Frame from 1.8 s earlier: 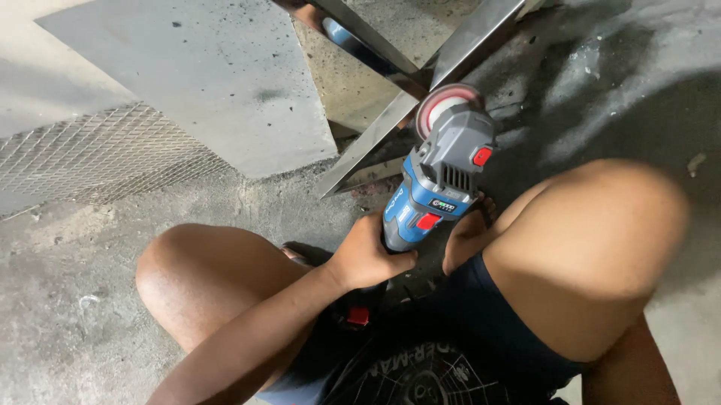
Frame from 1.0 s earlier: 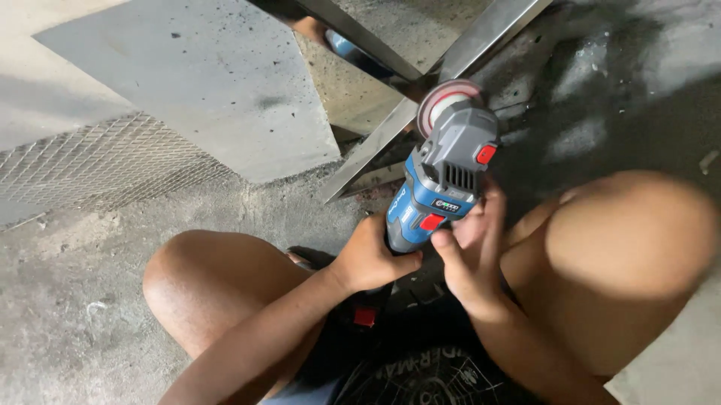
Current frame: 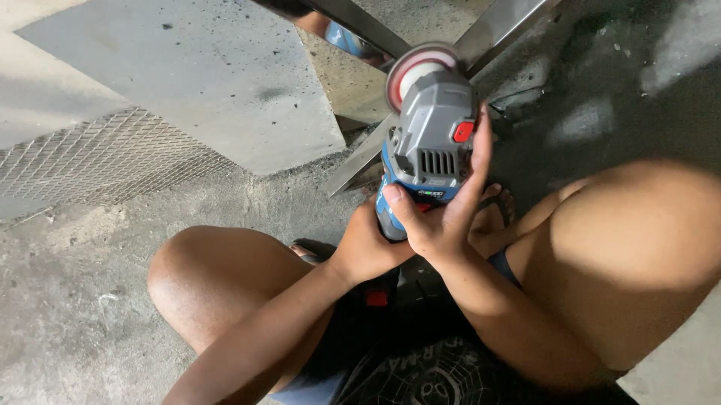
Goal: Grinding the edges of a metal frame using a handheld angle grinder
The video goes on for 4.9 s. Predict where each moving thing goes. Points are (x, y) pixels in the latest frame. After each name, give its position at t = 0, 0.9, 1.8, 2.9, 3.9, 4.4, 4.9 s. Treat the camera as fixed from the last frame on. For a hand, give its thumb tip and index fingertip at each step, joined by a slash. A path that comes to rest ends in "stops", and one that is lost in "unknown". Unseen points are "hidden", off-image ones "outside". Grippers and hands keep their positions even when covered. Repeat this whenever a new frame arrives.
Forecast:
blue and grey cordless angle grinder: (421, 182) (424, 183) (429, 183) (438, 182) stops
left hand: (419, 243)/(408, 209) (426, 244)/(415, 217) (434, 245)/(421, 223) (442, 243)/(427, 223) stops
right hand: (391, 190)/(480, 112) (394, 187)/(476, 123) (404, 185)/(479, 127) (415, 183)/(488, 137) (418, 182)/(494, 135) (421, 185)/(489, 140) (417, 185)/(486, 140)

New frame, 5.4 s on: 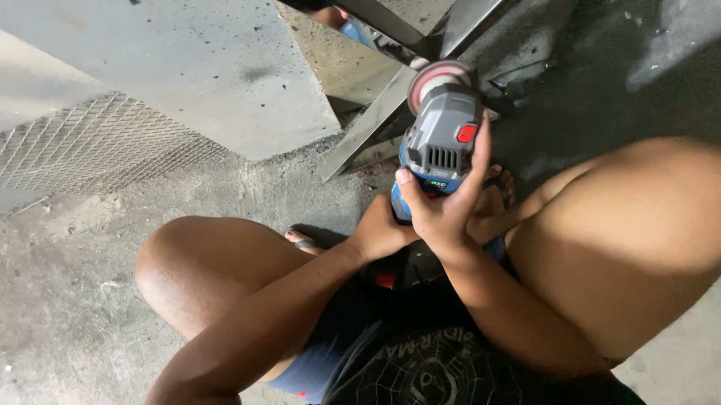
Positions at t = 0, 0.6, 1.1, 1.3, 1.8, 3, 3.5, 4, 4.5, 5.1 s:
blue and grey cordless angle grinder: (431, 170) (430, 168) (418, 163) (428, 157) (455, 142) (502, 60) (504, 50) (500, 53) (507, 67) (495, 53)
left hand: (439, 227)/(425, 210) (433, 230)/(420, 211) (431, 229)/(413, 207) (437, 232)/(416, 209) (453, 230)/(436, 178) (556, 210)/(539, 147) (561, 209)/(550, 159) (562, 221)/(551, 171) (543, 221)/(543, 180) (534, 228)/(538, 176)
right hand: (393, 169)/(482, 118) (396, 168)/(483, 119) (369, 167)/(466, 91) (392, 160)/(484, 97) (441, 140)/(524, 42) outside outside outside outside outside

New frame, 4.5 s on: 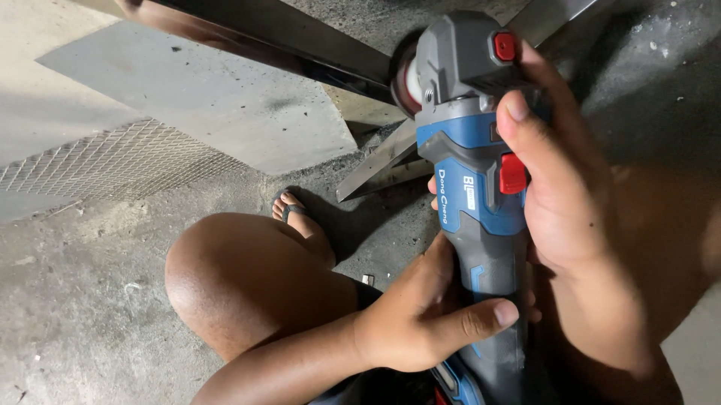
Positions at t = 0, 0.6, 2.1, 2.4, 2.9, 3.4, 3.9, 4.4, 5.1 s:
blue and grey cordless angle grinder: (481, 180) (465, 183) (353, 224) (335, 230) (386, 214) (465, 204) (465, 193) (464, 194) (442, 213)
left hand: (507, 315)/(512, 272) (494, 328)/(504, 275) (411, 390)/(441, 331) (405, 397)/(425, 310) (437, 374)/(457, 308) (493, 337)/(499, 287) (501, 309)/(501, 263) (505, 302)/(495, 244) (462, 299)/(443, 241)
right hand: (509, 115)/(494, 41) (488, 109)/(474, 12) (345, 108)/outside (300, 109)/outside (386, 127)/outside (487, 142)/(474, 55) (476, 139)/(487, 56) (471, 144)/(491, 56) (458, 193)/(485, 107)

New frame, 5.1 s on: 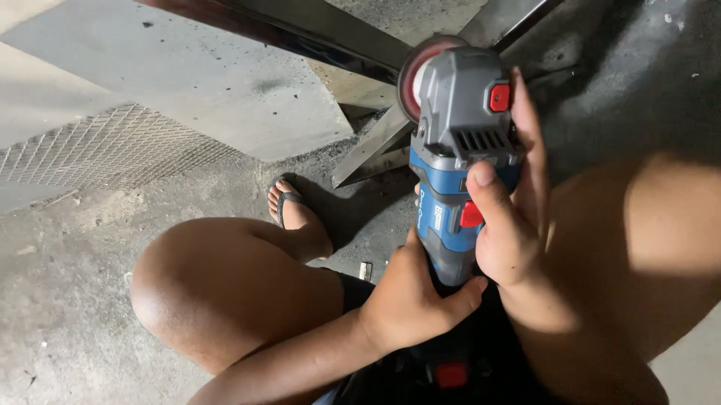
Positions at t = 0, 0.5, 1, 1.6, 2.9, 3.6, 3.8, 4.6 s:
blue and grey cordless angle grinder: (455, 197) (442, 192) (441, 187) (439, 176) (402, 181) (322, 197) (316, 197) (249, 215)
left hand: (475, 289)/(455, 227) (465, 274)/(438, 218) (455, 270)/(423, 205) (463, 275)/(433, 215) (428, 275)/(391, 203) (367, 320)/(343, 240) (362, 319)/(335, 241) (328, 336)/(294, 232)
right hand: (476, 175)/(508, 78) (465, 165)/(503, 67) (469, 161)/(507, 64) (468, 137)/(499, 32) (431, 139)/(471, 0) (306, 146)/outside (293, 147)/outside (192, 175)/outside

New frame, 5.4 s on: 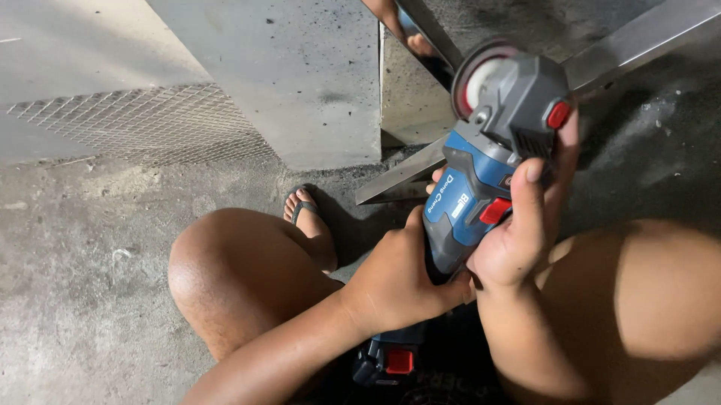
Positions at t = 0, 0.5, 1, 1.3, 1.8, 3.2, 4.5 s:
blue and grey cordless angle grinder: (473, 191) (505, 190) (509, 205) (505, 202) (498, 199) (491, 195) (485, 200)
left hand: (466, 287)/(429, 228) (463, 267)/(450, 218) (470, 261)/(467, 223) (468, 258)/(463, 227) (465, 255)/(458, 215) (463, 255)/(453, 218) (462, 257)/(452, 219)
right hand: (528, 169)/(559, 98) (477, 182)/(588, 137) (482, 194)/(603, 159) (477, 190)/(590, 154) (469, 191)/(588, 140) (464, 187)/(576, 142) (453, 196)/(565, 144)

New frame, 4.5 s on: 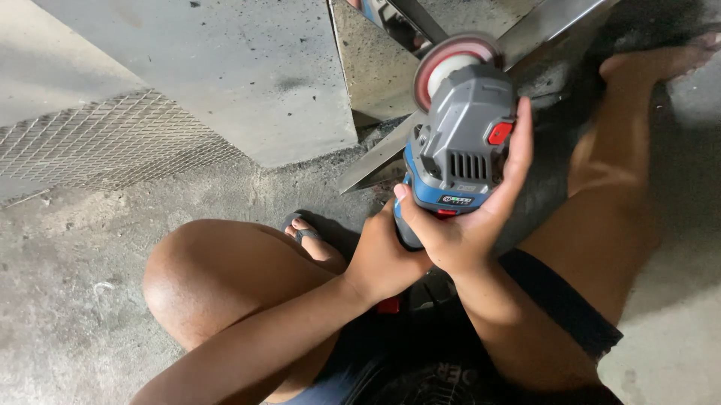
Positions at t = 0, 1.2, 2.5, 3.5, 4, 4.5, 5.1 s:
blue and grey cordless angle grinder: (446, 187) (461, 186) (452, 184) (456, 183) (454, 185) (464, 185) (453, 186)
right hand: (404, 191)/(521, 111) (425, 186)/(534, 126) (411, 187)/(524, 118) (422, 188)/(518, 131) (419, 190)/(523, 130) (435, 189)/(528, 142) (422, 186)/(526, 131)

